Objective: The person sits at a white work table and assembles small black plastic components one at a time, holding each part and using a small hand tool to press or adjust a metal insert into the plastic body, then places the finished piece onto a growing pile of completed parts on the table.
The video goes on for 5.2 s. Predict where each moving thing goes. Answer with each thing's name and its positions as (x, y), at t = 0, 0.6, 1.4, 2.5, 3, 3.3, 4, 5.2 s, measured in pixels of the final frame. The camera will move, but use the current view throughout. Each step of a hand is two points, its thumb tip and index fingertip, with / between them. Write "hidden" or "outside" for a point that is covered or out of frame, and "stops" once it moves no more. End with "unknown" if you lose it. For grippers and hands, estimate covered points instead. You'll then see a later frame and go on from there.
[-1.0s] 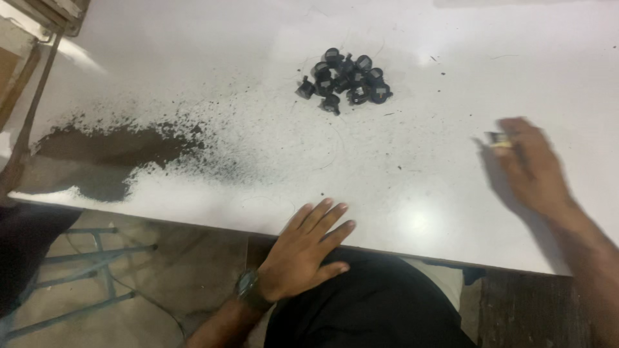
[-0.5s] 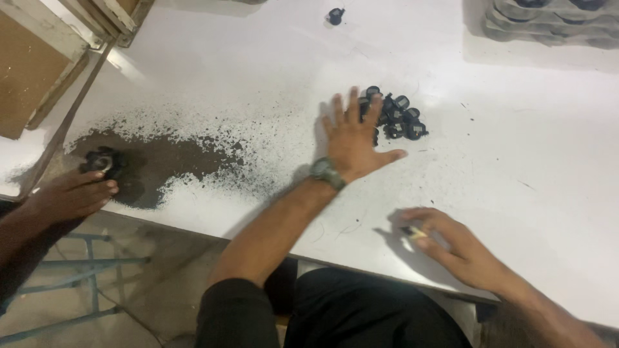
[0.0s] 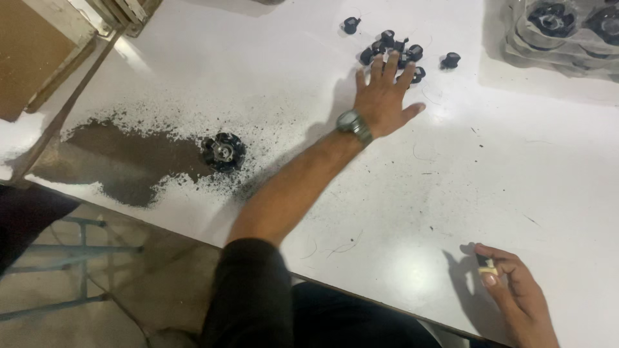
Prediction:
small hand tool with yellowish band: (486, 266) (301, 257) (467, 305) (447, 321) (445, 318) (448, 317) (447, 319) (445, 323)
round black part with metal center: (223, 152) (254, 172) (414, 281) (417, 289) (416, 289) (415, 288) (418, 287) (421, 295)
pile of small black plastic parts: (393, 58) (401, 76) (401, 76) hidden hidden hidden hidden hidden
left hand: (436, 103)/(422, 48) (259, 158)/(231, 134) (429, 302)/(414, 266) (420, 292)/(420, 282) (413, 295)/(415, 289) (418, 290)/(414, 287) (420, 288)/(416, 277) (416, 283)/(419, 274)
right hand: (483, 269)/(482, 272) (290, 262)/(298, 258) (463, 307)/(475, 300) (434, 309)/(445, 304) (432, 309)/(442, 299) (434, 306)/(444, 298) (434, 310)/(444, 301) (429, 307)/(441, 303)

